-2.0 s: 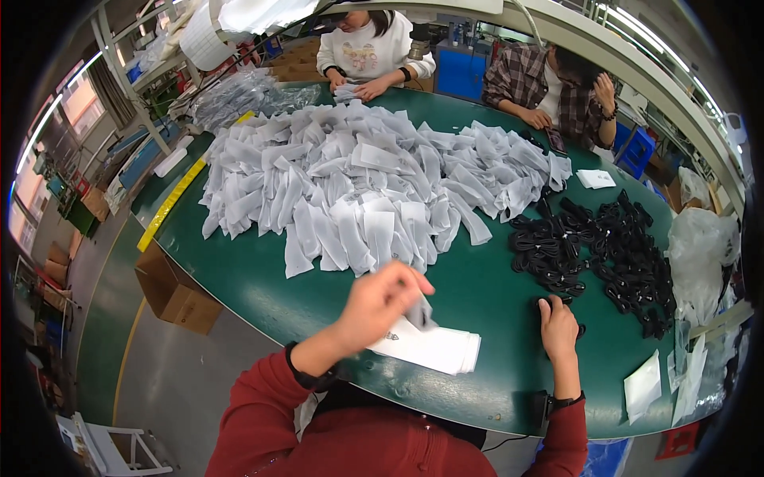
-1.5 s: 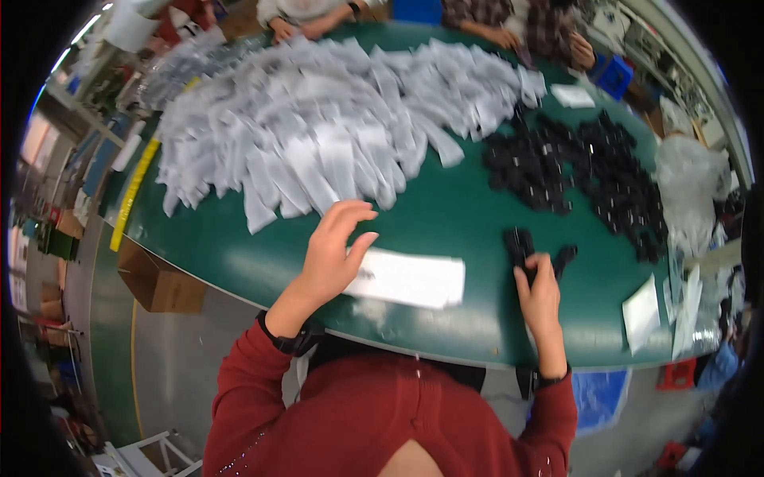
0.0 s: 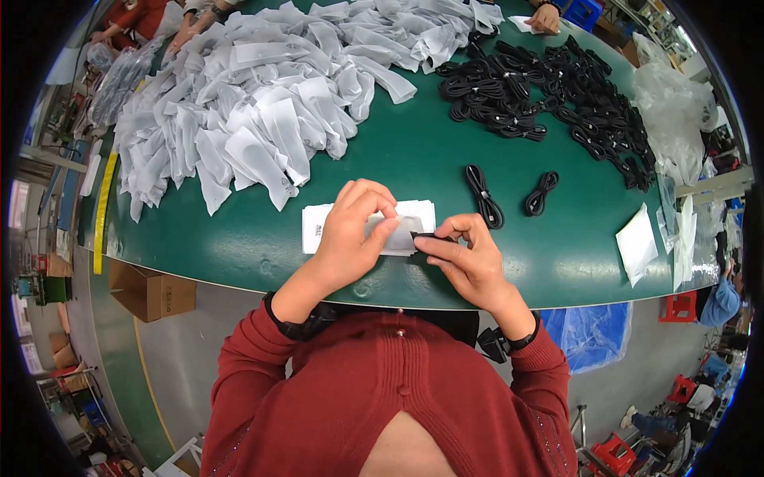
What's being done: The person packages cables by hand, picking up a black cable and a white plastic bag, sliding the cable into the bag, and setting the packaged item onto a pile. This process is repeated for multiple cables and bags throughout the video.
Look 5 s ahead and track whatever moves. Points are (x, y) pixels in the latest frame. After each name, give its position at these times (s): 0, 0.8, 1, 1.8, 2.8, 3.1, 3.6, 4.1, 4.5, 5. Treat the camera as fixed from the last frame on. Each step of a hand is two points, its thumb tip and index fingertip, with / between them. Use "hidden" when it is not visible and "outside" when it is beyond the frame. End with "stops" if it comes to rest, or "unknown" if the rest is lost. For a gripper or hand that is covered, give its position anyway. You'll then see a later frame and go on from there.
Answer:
white plastic bag: (394, 233) (292, 141) (292, 141) (292, 141) hidden hidden hidden hidden hidden hidden
coiled black cable: (483, 197) (469, 200) (452, 221) (441, 242) hidden hidden hidden hidden hidden hidden
white plastic bag: hidden (387, 226) (360, 228) (373, 218) (288, 141) (288, 141) (288, 141) (288, 141) hidden hidden
coiled black cable: (541, 193) (541, 193) (541, 193) (541, 193) (524, 201) (469, 216) (437, 240) (445, 230) (342, 157) (320, 130)
white plastic bag: hidden hidden hidden hidden (373, 231) (362, 226) (365, 223) (376, 238) (340, 171) (321, 144)
left hand: (393, 224)/(388, 220) (380, 222)/(386, 210) (403, 233)/(401, 227) (400, 239)/(399, 235) (391, 230)/(391, 214) (398, 235)/(395, 230) (395, 236)/(392, 231) (398, 238)/(395, 232) (324, 139)/(336, 141) (292, 106)/(304, 106)
right hand: (432, 253)/(422, 234) (476, 217)/(479, 192) (461, 235)/(461, 207) (440, 252)/(435, 236) (525, 214)/(529, 197) (473, 226)/(474, 209) (447, 245)/(442, 228) (431, 238)/(430, 216) (442, 169)/(444, 146) (461, 89)/(470, 65)

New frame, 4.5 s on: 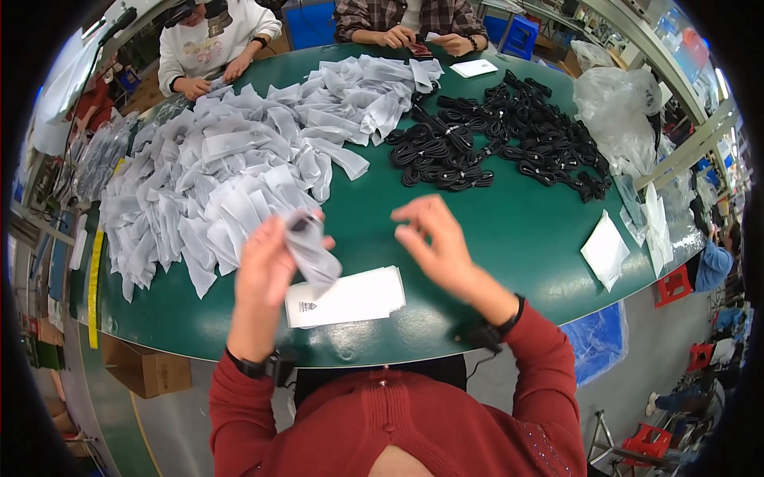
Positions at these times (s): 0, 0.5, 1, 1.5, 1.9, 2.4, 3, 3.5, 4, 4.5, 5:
coiled black cable: (309, 244) (290, 218) hidden hidden hidden hidden hidden hidden hidden hidden hidden
white plastic bag: (312, 253) (293, 227) (275, 218) (275, 218) (275, 218) (275, 218) (275, 218) hidden hidden hidden hidden
coiled black cable: hidden hidden hidden (430, 250) (422, 285) (404, 310) (389, 304) (320, 231) (358, 267) (355, 263) hidden
white plastic bag: (349, 298) (349, 298) (349, 298) (345, 297) (345, 297) (343, 293) (346, 309) (306, 247) (353, 274) (347, 270) (268, 227)
coiled black cable: hidden hidden hidden hidden hidden hidden hidden (480, 192) (373, 253) (399, 221) (423, 246)
bunch of coiled black cables: (439, 151) (433, 157) (456, 201) (458, 210) stops
left hand: (294, 226)/(304, 226) (263, 194)/(273, 193) (263, 228)/(257, 215) (378, 300)/(373, 294) (379, 296)/(374, 294) (373, 303)/(371, 299) (363, 295)/(358, 292) (302, 215)/(311, 210) (334, 216)/(351, 216) (338, 222)/(358, 220) (296, 246)/(292, 233)
right hand: (400, 236)/(399, 215) (411, 154)/(417, 128) (439, 183)/(440, 173) (449, 257)/(451, 253) (439, 297)/(441, 294) (424, 315)/(425, 309) (396, 309)/(389, 292) (480, 188)/(480, 171) (381, 248)/(380, 231) (378, 241)/(377, 230) (419, 260)/(419, 235)

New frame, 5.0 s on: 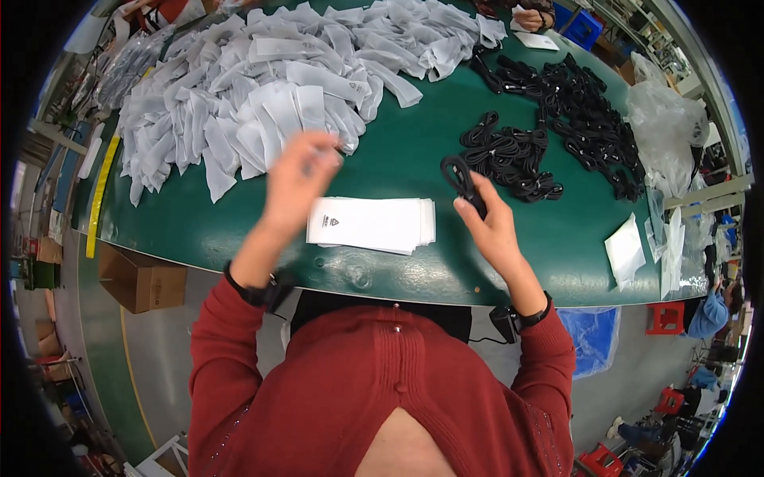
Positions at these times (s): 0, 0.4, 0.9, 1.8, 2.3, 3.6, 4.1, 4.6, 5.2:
coiled black cable: (463, 186) (445, 229) (437, 250) (334, 132) hidden hidden hidden hidden hidden
white plastic bag: (368, 223) (367, 224) (376, 217) (334, 129) (307, 137) (307, 137) hidden hidden hidden
coiled black cable: hidden hidden hidden (508, 152) (464, 194) (373, 217) hidden hidden hidden
white plastic bag: hidden hidden hidden (370, 225) (369, 223) (375, 214) (331, 171) (311, 130) (307, 94)
left hand: (332, 158)/(330, 144) (403, 235)/(401, 230) (402, 237)/(400, 233) (315, 104)/(325, 104) (389, 227)/(392, 211) (384, 184)/(381, 185) (317, 182)/(323, 142) (299, 143)/(315, 117) (290, 152)/(296, 109)
right hand: (456, 199)/(460, 175) (448, 244)/(454, 213) (433, 263)/(433, 234) (494, 163)/(492, 143) (467, 206)/(467, 188) (405, 209)/(400, 188) (396, 186)/(395, 154) (438, 170)/(441, 140) (498, 75)/(504, 60)

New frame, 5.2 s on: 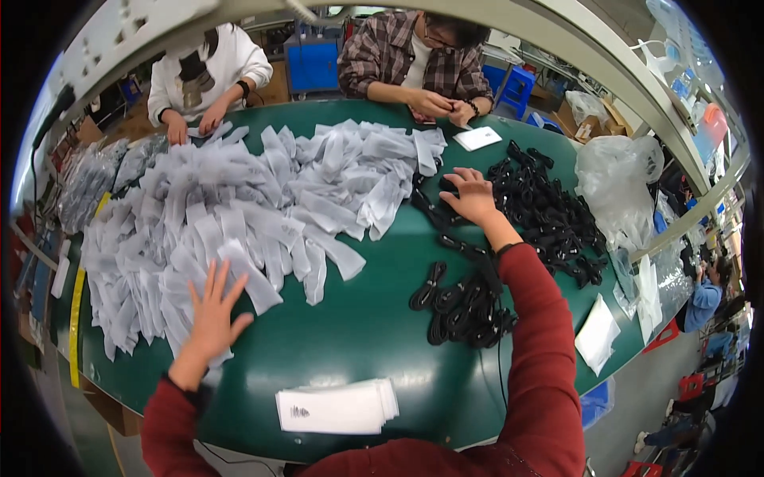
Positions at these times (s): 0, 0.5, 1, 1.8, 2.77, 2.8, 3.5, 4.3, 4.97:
pile of coiled black cables: (540, 212) (540, 212) (540, 212) (516, 212) (458, 192) stops
left hand: (246, 323)/(243, 280) (253, 391)/(242, 354) unknown
right hand: (442, 197)/(447, 177) (429, 197)/(432, 175) (461, 230)/(470, 208) (542, 216)/(551, 204) (575, 215)/(585, 212) (572, 216)/(583, 212) (553, 190)/(563, 184) (557, 191)/(565, 188) (536, 197)/(540, 192)

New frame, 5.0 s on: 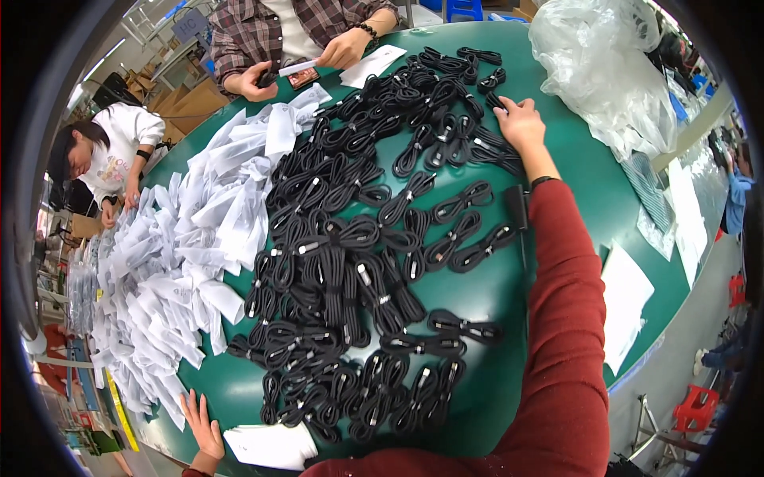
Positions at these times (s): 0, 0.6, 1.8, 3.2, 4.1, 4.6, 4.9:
coiled black cable: hidden hidden (325, 420) (320, 448) hidden hidden hidden
white plastic bag: (270, 445) (270, 445) (267, 442) (250, 454) (153, 412) stops
coiled black cable: hidden hidden (281, 449) (281, 449) (315, 407) (321, 432) (315, 439)
white plastic bag: hidden hidden hidden hidden (257, 458) (270, 440) (269, 438)
left hand: (215, 420)/(202, 397) (219, 406)/(206, 384) (306, 442)/(296, 438) (286, 453)/(278, 456) (199, 418)/(186, 404) (301, 438)/(293, 436) (294, 436)/(286, 437)
right hand: (496, 112)/(503, 103) (428, 132)/(438, 111) (332, 427)/(319, 411) (324, 453)/(307, 442) (343, 417)/(330, 406) (357, 443)/(335, 429) (353, 449)/(329, 437)

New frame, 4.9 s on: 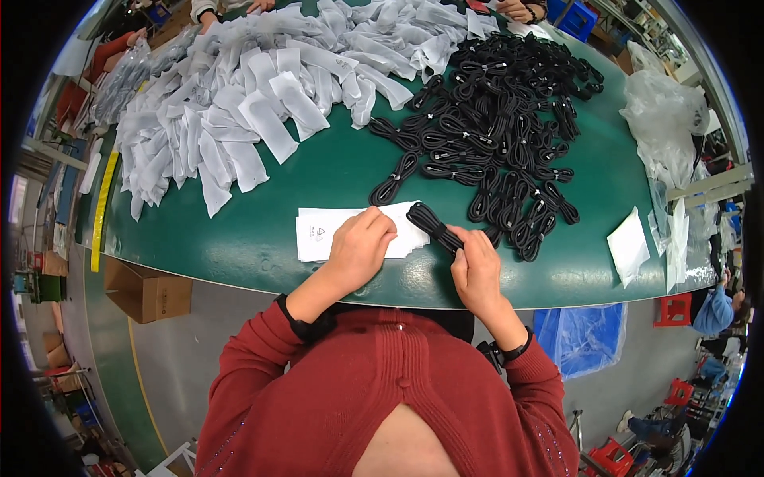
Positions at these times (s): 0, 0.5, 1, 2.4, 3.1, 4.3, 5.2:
coiled black cable: (436, 229) (428, 257) (361, 187) hidden hidden hidden hidden
white plastic bag: (361, 231) (358, 228) (357, 191) (270, 112) stops
coiled black cable: (394, 179) (394, 179) (394, 179) (419, 239) (373, 191) hidden hidden
white plastic bag: hidden hidden (362, 235) (359, 230) (357, 205) (311, 138) (311, 138)
coiled black cable: hidden hidden hidden hidden hidden (440, 208) (424, 241)
white plastic bag: hidden hidden hidden hidden (367, 234) (358, 232) (355, 224)
left hand: (393, 233)/(388, 230) (395, 243)/(393, 241) (333, 167)/(339, 167) (386, 231)/(383, 226) (351, 184)/(348, 177) (392, 238)/(390, 229) (391, 230)/(389, 225)
right hand: (463, 252)/(453, 228) (439, 262)/(427, 244) (417, 189)/(408, 167) (439, 249)/(433, 231) (399, 203)/(400, 174) (436, 218)/(427, 205) (419, 246)/(424, 228)

